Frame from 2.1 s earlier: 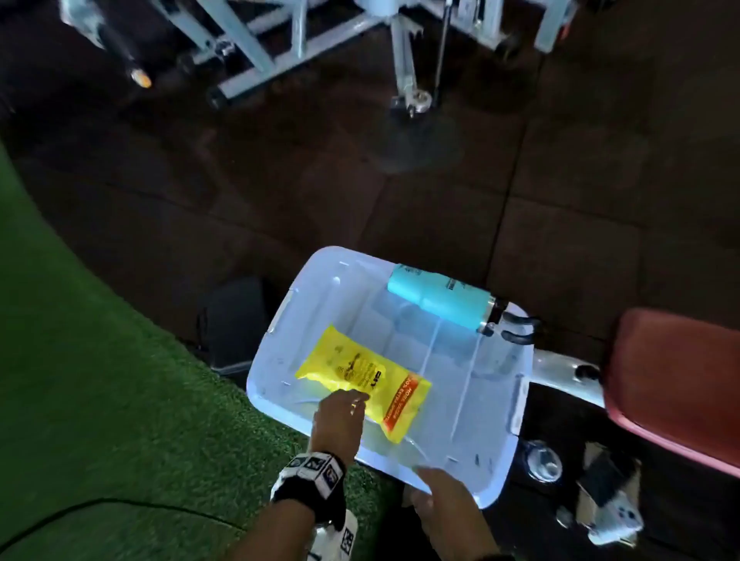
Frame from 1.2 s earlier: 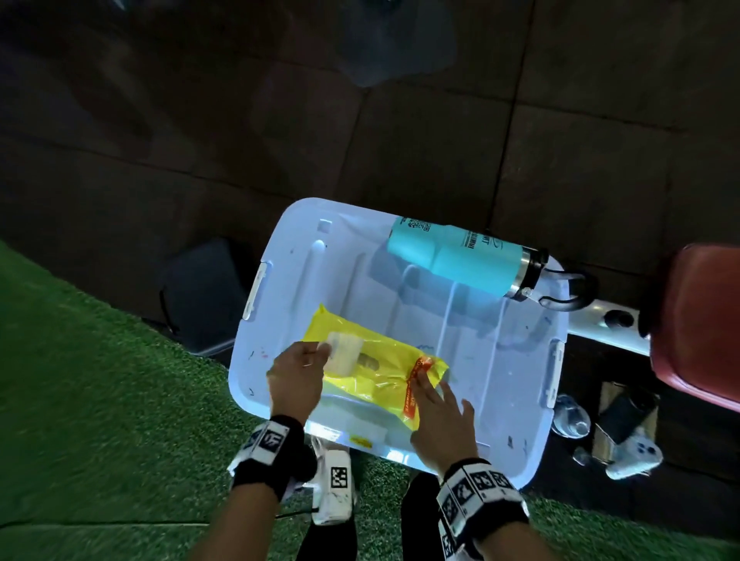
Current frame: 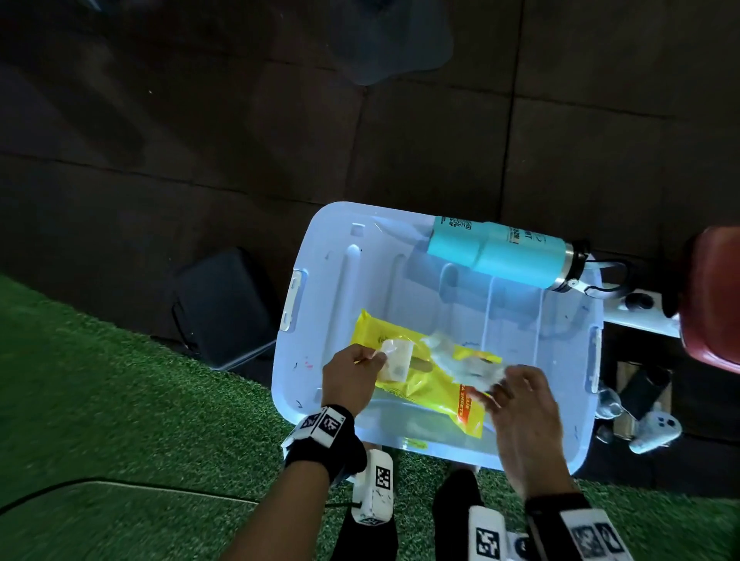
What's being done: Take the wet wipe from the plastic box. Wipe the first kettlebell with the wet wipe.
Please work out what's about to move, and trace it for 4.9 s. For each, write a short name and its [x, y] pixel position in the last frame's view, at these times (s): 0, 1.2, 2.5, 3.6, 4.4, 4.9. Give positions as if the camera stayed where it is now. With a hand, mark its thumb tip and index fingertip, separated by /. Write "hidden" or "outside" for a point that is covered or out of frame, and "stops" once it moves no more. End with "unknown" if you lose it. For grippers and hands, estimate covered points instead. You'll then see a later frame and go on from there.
yellow wet wipe pack: [424, 371] [512, 439] hidden hidden hidden hidden
white wet wipe: [465, 364] outside outside outside outside outside
left hand: [381, 352]/[376, 360] [646, 550]/[626, 510] outside outside outside outside
right hand: [498, 367]/[506, 374] outside outside outside outside outside

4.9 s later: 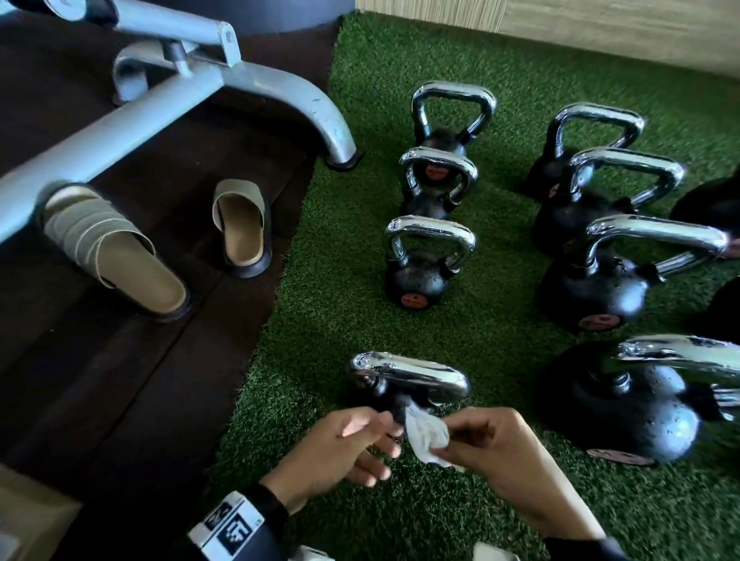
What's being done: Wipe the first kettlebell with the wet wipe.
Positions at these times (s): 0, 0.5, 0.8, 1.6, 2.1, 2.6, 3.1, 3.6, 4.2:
white wet wipe: [427, 436] [387, 443] [391, 348] [356, 355] [358, 384] [387, 350] [390, 347] [395, 343] [414, 435]
left hand: [390, 417]/[399, 433] [379, 430]/[392, 424] [376, 357]/[383, 333] [347, 366]/[352, 343] [351, 388]/[352, 372] [382, 347]/[383, 336] [385, 344]/[382, 333] [396, 352]/[391, 333] [417, 448]/[408, 430]
right hand: [427, 455]/[426, 438] [411, 447]/[436, 451] [419, 410]/[435, 393] [415, 405]/[429, 398] [415, 404]/[429, 398] [429, 426]/[420, 407] [414, 398]/[422, 370] stops

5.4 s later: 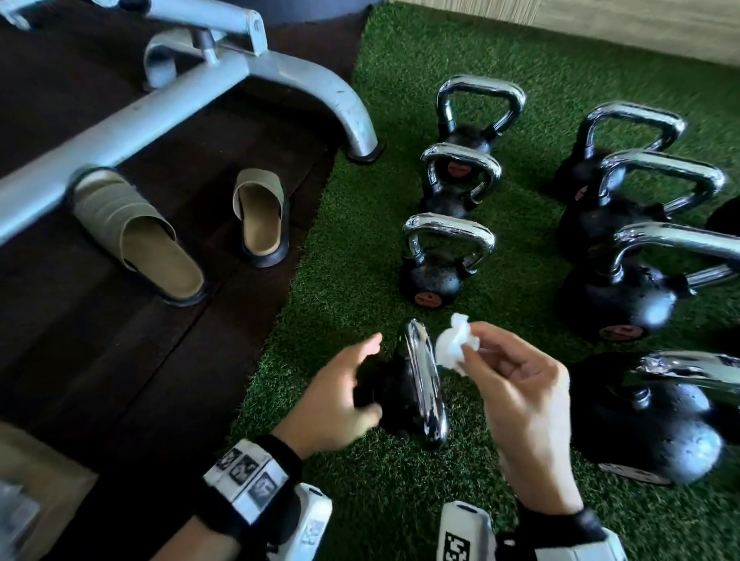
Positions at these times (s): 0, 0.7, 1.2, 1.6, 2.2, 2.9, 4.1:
white wet wipe: [456, 345] [435, 353] [435, 326] [419, 321] [412, 388] [406, 402] [433, 351]
small black kettlebell with chrome handle: [407, 387] [411, 376] [410, 374] [404, 365] [404, 362] [402, 370] [404, 383]
left hand: [388, 404]/[386, 336] [419, 427]/[422, 335] [417, 427]/[420, 351] [417, 410]/[423, 360] [420, 418]/[419, 358] [407, 433]/[422, 346] [407, 439]/[419, 346]
right hand: [462, 354]/[464, 329] [433, 344]/[433, 331] [439, 326]/[434, 308] [427, 325]/[420, 306] [414, 386]/[407, 374] [401, 398]/[389, 397] [429, 353]/[432, 357]

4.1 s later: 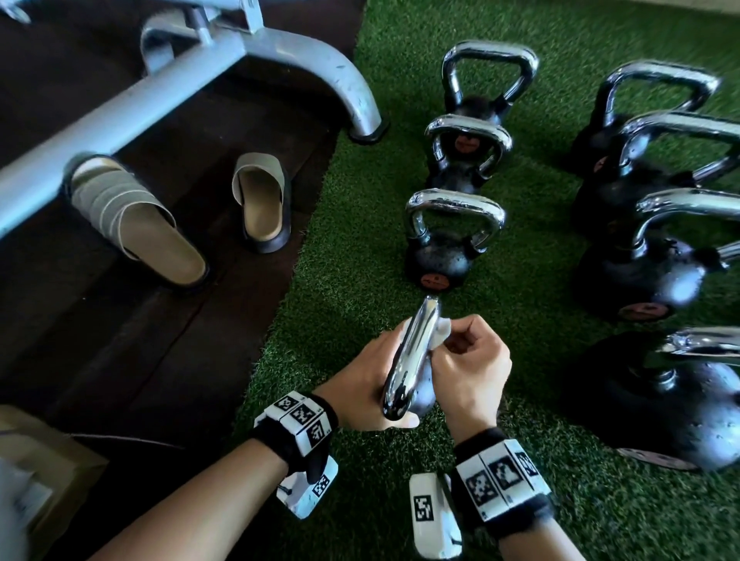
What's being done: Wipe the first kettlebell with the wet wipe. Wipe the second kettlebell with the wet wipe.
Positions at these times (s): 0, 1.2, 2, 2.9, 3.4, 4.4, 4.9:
white wet wipe: [439, 333] [423, 387] [503, 351] [463, 187] [466, 197] [509, 248] [448, 175]
small black kettlebell with chrome handle: [412, 368] [412, 356] [425, 362] [418, 341] stops
small black kettlebell with chrome handle: [445, 243] [445, 243] [445, 243] [439, 235] [443, 235] [446, 239] [458, 223]
left hand: [414, 425]/[425, 329] [409, 334]/[435, 306] [390, 357]/[395, 322] [438, 270]/[426, 230] [447, 269]/[429, 225] [438, 272]/[425, 223] [441, 142]/[454, 146]
right hand: [435, 336]/[438, 339] [384, 411]/[414, 392] [484, 375]/[479, 340] [461, 194]/[457, 174] [485, 199]/[474, 201] [506, 239]/[511, 241] [468, 168]/[475, 154]

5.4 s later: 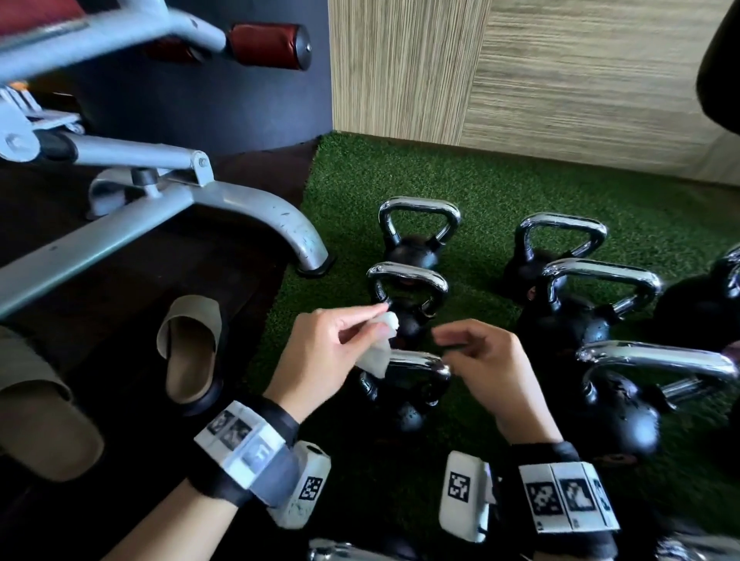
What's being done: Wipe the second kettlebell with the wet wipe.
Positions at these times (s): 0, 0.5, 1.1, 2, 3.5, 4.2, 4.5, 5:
white wet wipe: [378, 344] [369, 367] [341, 401] [376, 371] [382, 425] [369, 388] [390, 355] [434, 354]
left hand: [385, 329]/[387, 306] [373, 353]/[380, 333] [345, 380]/[356, 371] [373, 362]/[374, 347] [386, 416]/[388, 403] [369, 372]/[366, 364] [381, 346]/[384, 349] [402, 465]/[382, 347]
right hand: [441, 358]/[431, 337] [412, 404]/[423, 398] [413, 402]/[420, 398] [397, 409]/[399, 381] [397, 405]/[395, 384] [413, 370]/[417, 344] [385, 368]/[392, 337] [440, 352]/[441, 346]

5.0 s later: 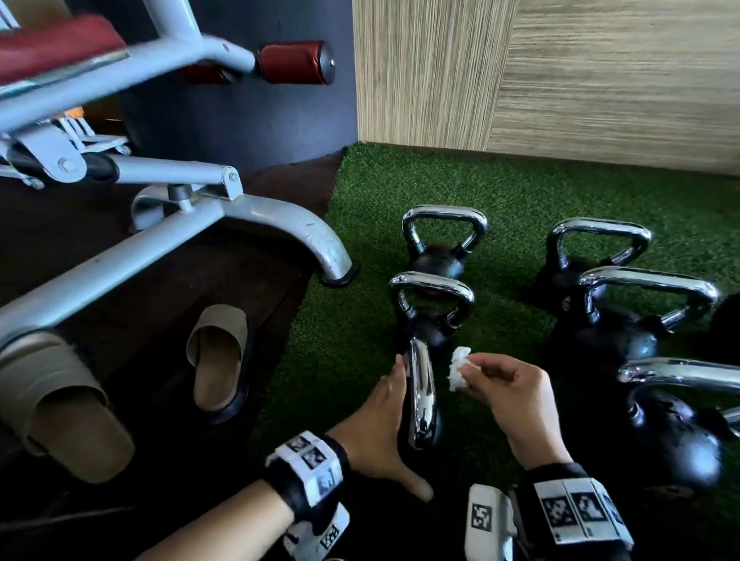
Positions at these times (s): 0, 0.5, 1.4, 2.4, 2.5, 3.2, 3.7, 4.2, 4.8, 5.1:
white wet wipe: [459, 368] [436, 381] [428, 360] [405, 421] [407, 426] [411, 434] [431, 376] [426, 376] [426, 393] [427, 345]
small black kettlebell with chrome handle: [420, 403] [418, 401] [409, 400] [401, 390] [401, 392] [406, 401] [410, 406] [412, 405] [408, 407] [406, 402]
left hand: [426, 486]/[405, 360] [417, 449]/[438, 373] [416, 461]/[425, 377] [402, 455]/[400, 412] [407, 462]/[414, 402] [408, 465]/[424, 382] [413, 465]/[429, 372] [412, 469]/[421, 375] [403, 472]/[417, 380] [424, 436]/[414, 357]
right hand: [466, 367]/[467, 360] [436, 372]/[438, 364] [435, 362]/[435, 350] [403, 425]/[406, 408] [406, 426]/[404, 404] [404, 419]/[396, 416] [420, 385]/[415, 370] [423, 372]/[431, 373] [427, 390]/[433, 385] [436, 339]/[418, 327]

